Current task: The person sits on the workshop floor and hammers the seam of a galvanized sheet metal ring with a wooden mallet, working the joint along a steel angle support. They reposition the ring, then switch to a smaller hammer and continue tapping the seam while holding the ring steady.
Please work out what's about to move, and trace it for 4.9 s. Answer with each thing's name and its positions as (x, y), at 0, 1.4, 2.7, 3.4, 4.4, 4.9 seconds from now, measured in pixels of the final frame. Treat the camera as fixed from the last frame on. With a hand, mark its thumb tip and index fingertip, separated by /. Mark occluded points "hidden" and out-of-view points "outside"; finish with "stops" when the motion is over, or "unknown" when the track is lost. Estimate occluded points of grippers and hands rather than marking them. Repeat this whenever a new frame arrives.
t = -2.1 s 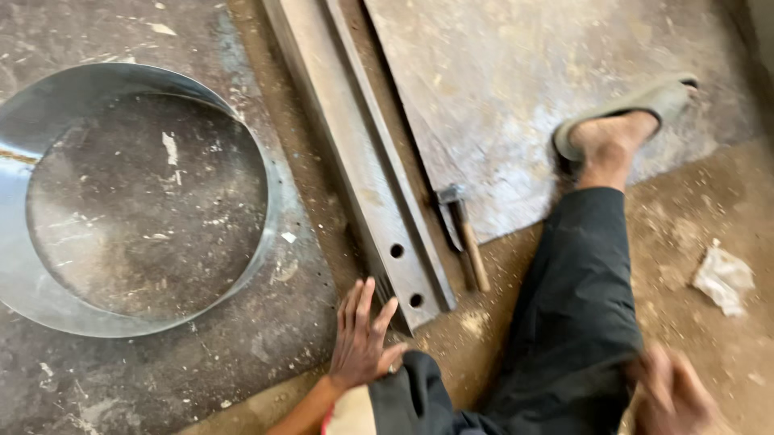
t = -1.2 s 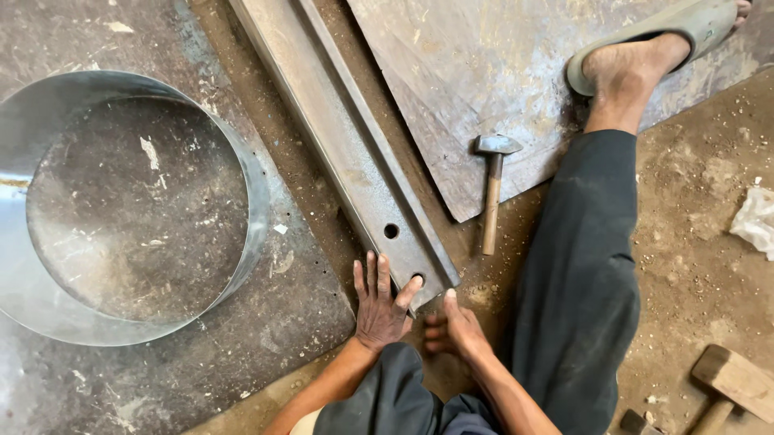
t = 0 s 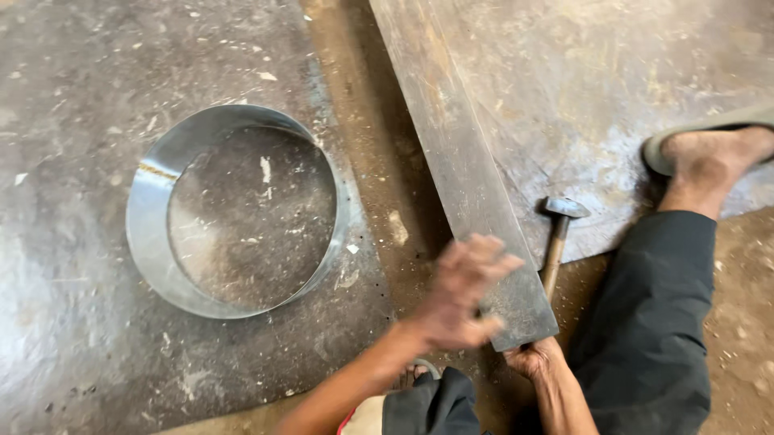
galvanized sheet metal ring: (238, 211) (539, 126) (490, 147) (502, 127) (534, 129) (526, 129)
steel rail beam: (457, 169) (495, 277) stops
small steel-headed hammer: (558, 239) (558, 239) (562, 261) (509, 221) (517, 226) (528, 228)
left hand: (491, 311)/(509, 260) (380, 224)/(294, 181) (407, 236)/(405, 237) (422, 228)/(399, 207) (425, 228)/(416, 218) (423, 225)/(408, 210)
right hand: (522, 292)/(505, 298) (573, 198)/(571, 225) (540, 250)/(546, 261) (517, 246)/(517, 274) (520, 248)/(529, 280) (528, 260)/(535, 291)

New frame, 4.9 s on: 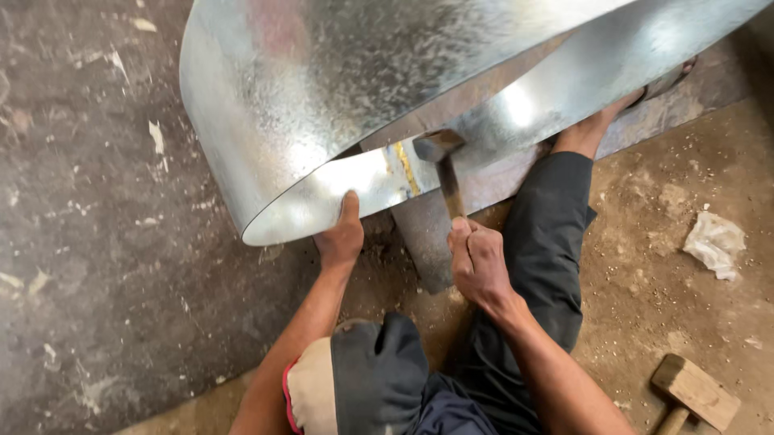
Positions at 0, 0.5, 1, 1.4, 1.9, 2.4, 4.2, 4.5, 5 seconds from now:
galvanized sheet metal ring: (441, 91) (455, 89) (464, 87) (471, 86) (466, 85) (454, 92) (456, 62) (429, 64) (451, 68)
small steel-headed hammer: (449, 181) (447, 200) (437, 205) (435, 188) (425, 179) (420, 182) (619, 352) stops
wooden mallet: (692, 396) (692, 396) (692, 396) (692, 396) (692, 396) (692, 396) (723, 416) (574, 281) (469, 187)
left hand: (352, 194)/(335, 181) (350, 192)/(335, 182) (351, 193)/(347, 189) (351, 196)/(344, 185) (351, 196)/(342, 188) (348, 200)/(338, 193) (355, 184)/(346, 176) (350, 184)/(340, 177) (362, 182)/(357, 175)
right hand: (454, 215)/(462, 244) (457, 240)/(460, 262) (449, 245)/(455, 270) (446, 223)/(448, 245) (436, 201)/(445, 229) (426, 194)/(438, 224) (595, 11)/(587, 49) (610, 2)/(595, 36) (486, 266)/(486, 292)

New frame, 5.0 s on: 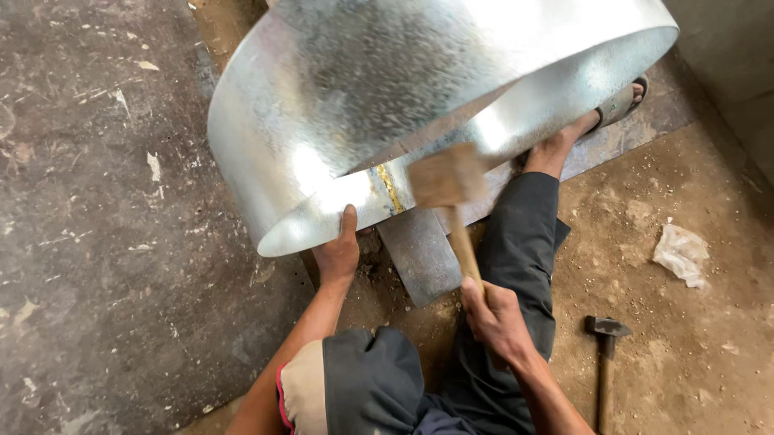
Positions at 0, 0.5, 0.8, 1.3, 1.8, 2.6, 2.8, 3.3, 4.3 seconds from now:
galvanized sheet metal ring: (429, 103) (431, 121) (451, 112) (448, 110) (435, 108) (426, 101) (423, 106) (418, 108) (412, 113)
wooden mallet: (452, 208) (454, 215) (463, 213) (436, 204) (421, 191) (413, 192) (413, 188) (422, 185) (416, 182)
left hand: (350, 209)/(345, 203) (342, 219)/(333, 213) (336, 230)/(335, 213) (336, 221)/(332, 218) (326, 217)/(322, 215) (297, 220)/(299, 217) (294, 221)/(296, 220) (285, 228)/(284, 231) (340, 214)/(318, 200)
right hand: (474, 287)/(476, 313) (472, 286)/(468, 305) (471, 279)/(464, 295) (455, 258)/(457, 280) (443, 256)/(450, 281) (436, 266)/(453, 293) (433, 255)/(448, 280) (444, 257)/(451, 279) (435, 254)/(449, 284)

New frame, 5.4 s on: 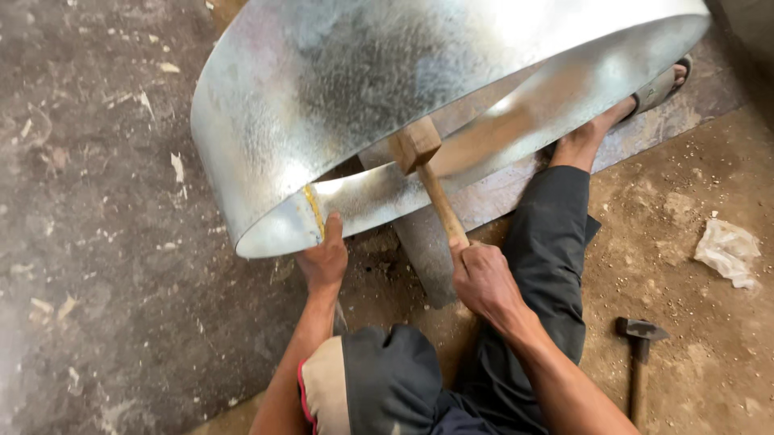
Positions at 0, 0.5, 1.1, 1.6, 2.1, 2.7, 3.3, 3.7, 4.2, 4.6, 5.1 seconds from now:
galvanized sheet metal ring: (423, 109) (421, 111) (445, 108) (445, 104) (432, 110) (431, 105) (413, 114) (424, 101) (431, 109) (434, 100) (428, 105)
wooden mallet: (428, 176) (428, 197) (433, 196) (435, 186) (474, 202) (450, 169) (431, 182) (445, 182) (437, 210) (455, 169) (438, 182)
left hand: (334, 217)/(313, 200) (377, 207)/(357, 200) (371, 211)/(356, 201) (358, 212)/(337, 203) (346, 218)/(334, 208) (328, 221)/(316, 214) (358, 211)/(348, 205) (356, 213)/(344, 202) (345, 217)/(331, 208) (336, 219)/(329, 212) (323, 220)/(319, 213)
right hand: (450, 243)/(462, 275) (456, 267)/(470, 295) (459, 270)/(475, 301) (456, 255)/(465, 280) (488, 283)/(480, 296) (474, 251)/(476, 274) (455, 248)/(467, 276) (471, 267)/(481, 291) (463, 283)/(479, 309) (473, 248)/(477, 272) (461, 257)/(474, 283)

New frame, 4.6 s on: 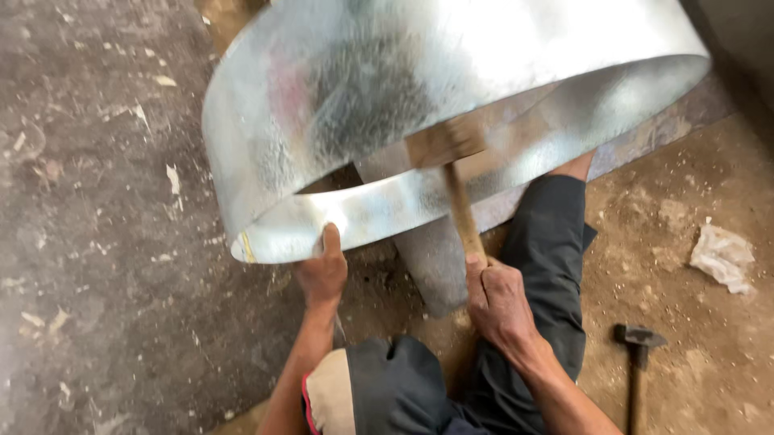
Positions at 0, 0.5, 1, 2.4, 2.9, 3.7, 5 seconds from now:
galvanized sheet metal ring: (429, 109) (424, 114) (417, 111) (426, 117) (424, 115) (397, 120) (422, 119)
wooden mallet: (451, 176) (435, 190) (432, 228) (427, 184) (450, 218) (443, 229) (441, 222)
left hand: (333, 227)/(325, 221) (320, 229)/(316, 221) (314, 226)/(310, 219) (335, 229)/(299, 202) (327, 229)/(303, 207) (349, 227)/(330, 214) (325, 234)/(301, 216)
right hand: (470, 255)/(474, 279) (458, 264)/(472, 290) (462, 303)/(478, 329) (455, 258)/(466, 277) (476, 288)/(476, 304) (475, 312)/(471, 326) (472, 298)/(487, 326)

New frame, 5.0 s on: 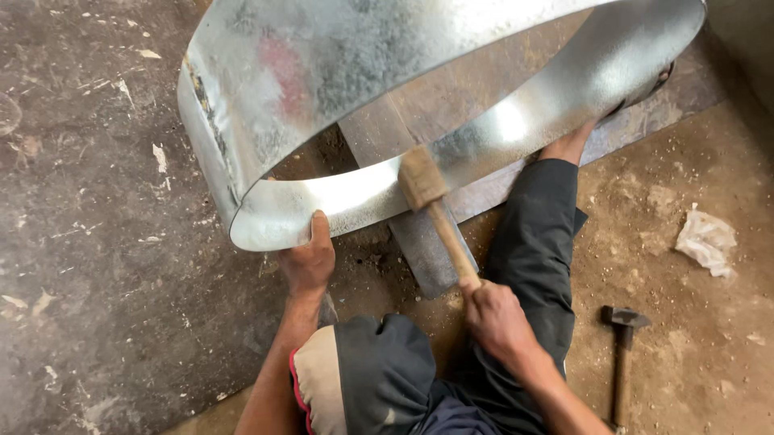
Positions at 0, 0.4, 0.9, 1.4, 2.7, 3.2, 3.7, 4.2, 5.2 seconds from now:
galvanized sheet metal ring: (417, 103) (419, 101) (383, 111) (430, 102) (429, 106) (413, 110) (428, 103) (438, 110) (438, 99)
wooden mallet: (434, 208) (447, 200) (438, 204) (428, 181) (460, 201) (443, 203) (430, 179) (444, 185) (430, 213)
left hand: (318, 219)/(293, 200) (305, 216)/(288, 200) (344, 211)/(305, 188) (343, 213)/(306, 186) (312, 224)/(309, 218) (349, 212)/(313, 188) (346, 217)/(335, 208) (333, 219)/(323, 212) (332, 216)/(316, 207)
right hand: (464, 283)/(478, 310) (476, 287)/(469, 303) (466, 289)/(473, 311) (453, 259)/(469, 282) (483, 286)/(479, 299) (471, 287)/(471, 305) (454, 256)/(470, 286) (459, 254)/(468, 277) (462, 290)/(480, 316)

